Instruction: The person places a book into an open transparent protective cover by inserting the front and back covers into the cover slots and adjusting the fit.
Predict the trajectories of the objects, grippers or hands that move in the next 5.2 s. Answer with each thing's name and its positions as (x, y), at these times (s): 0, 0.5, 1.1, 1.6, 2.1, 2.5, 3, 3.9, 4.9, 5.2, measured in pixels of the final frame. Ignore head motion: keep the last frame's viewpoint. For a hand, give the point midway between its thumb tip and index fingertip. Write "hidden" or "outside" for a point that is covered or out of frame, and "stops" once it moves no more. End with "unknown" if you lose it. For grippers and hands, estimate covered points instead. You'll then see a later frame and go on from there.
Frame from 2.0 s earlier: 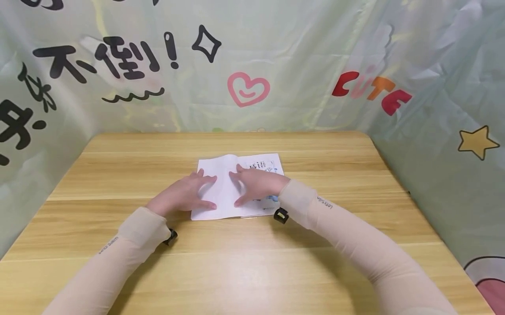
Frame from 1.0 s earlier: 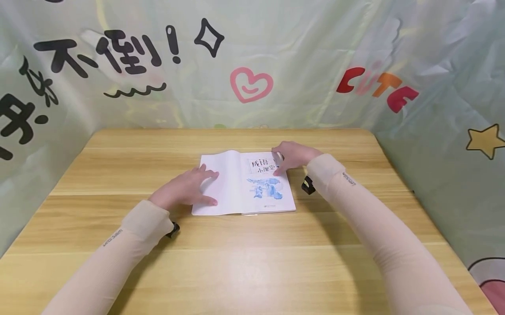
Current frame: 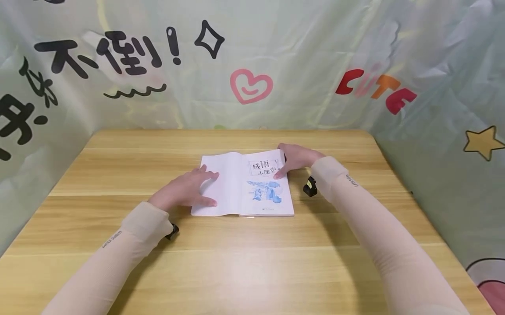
yellow paperback book: (241, 184) (241, 183) (246, 183) (246, 182) (246, 182) (244, 181) (239, 181) (226, 183) (228, 187) (229, 186)
right hand: (280, 164) (284, 162) (292, 164) (283, 153) (271, 148) (262, 147) (252, 146) (231, 154) (223, 160) (222, 159)

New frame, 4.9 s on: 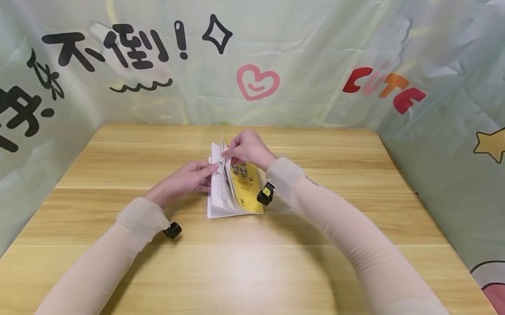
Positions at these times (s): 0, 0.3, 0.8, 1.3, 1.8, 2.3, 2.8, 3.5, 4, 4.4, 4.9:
transparent plastic book cover: (276, 196) (276, 196) (276, 196) (276, 196) (276, 196) (276, 196) (276, 196) (276, 196) (289, 186) stops
left hand: (223, 169) (223, 169) (224, 169) (222, 175) (216, 176) (235, 160) (260, 165) (257, 170) (254, 173) (252, 174) (256, 175)
right hand: (228, 156) (227, 156) (228, 153) (244, 149) (262, 148) (268, 152) (271, 162) (279, 175) stops

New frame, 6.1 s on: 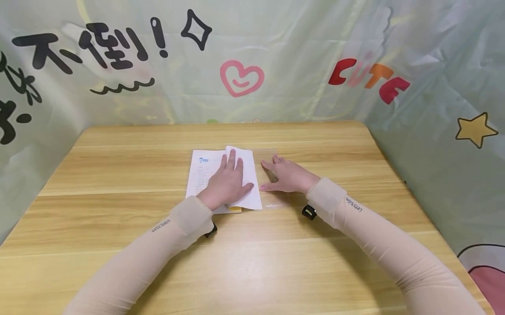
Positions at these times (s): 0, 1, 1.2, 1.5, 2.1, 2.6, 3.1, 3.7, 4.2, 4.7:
yellow paperback book: (223, 180) (227, 180) (227, 180) (226, 180) (227, 180) (228, 180) (230, 179) (232, 179) stops

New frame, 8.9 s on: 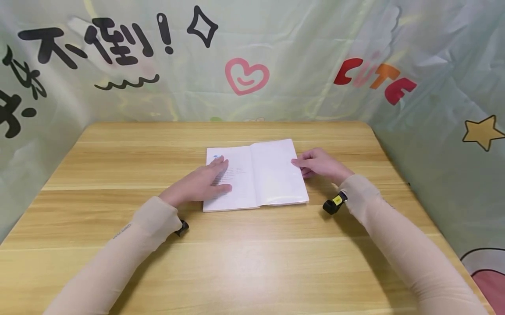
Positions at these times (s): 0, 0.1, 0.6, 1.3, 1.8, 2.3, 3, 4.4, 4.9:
yellow paperback book: (255, 175) (258, 174) (263, 173) (243, 176) (240, 175) (240, 176) (240, 177) (242, 172) (244, 171)
transparent plastic book cover: (278, 173) (282, 172) (288, 168) (261, 168) (242, 173) (240, 176) (240, 177) (242, 172) (244, 171)
left hand: (233, 174) (230, 175) (226, 177) (221, 169) (220, 165) (220, 167) (221, 172) (226, 173) (227, 173)
right hand: (298, 166) (301, 165) (304, 155) (274, 150) (254, 172) (249, 186) (254, 200) (271, 196) (274, 191)

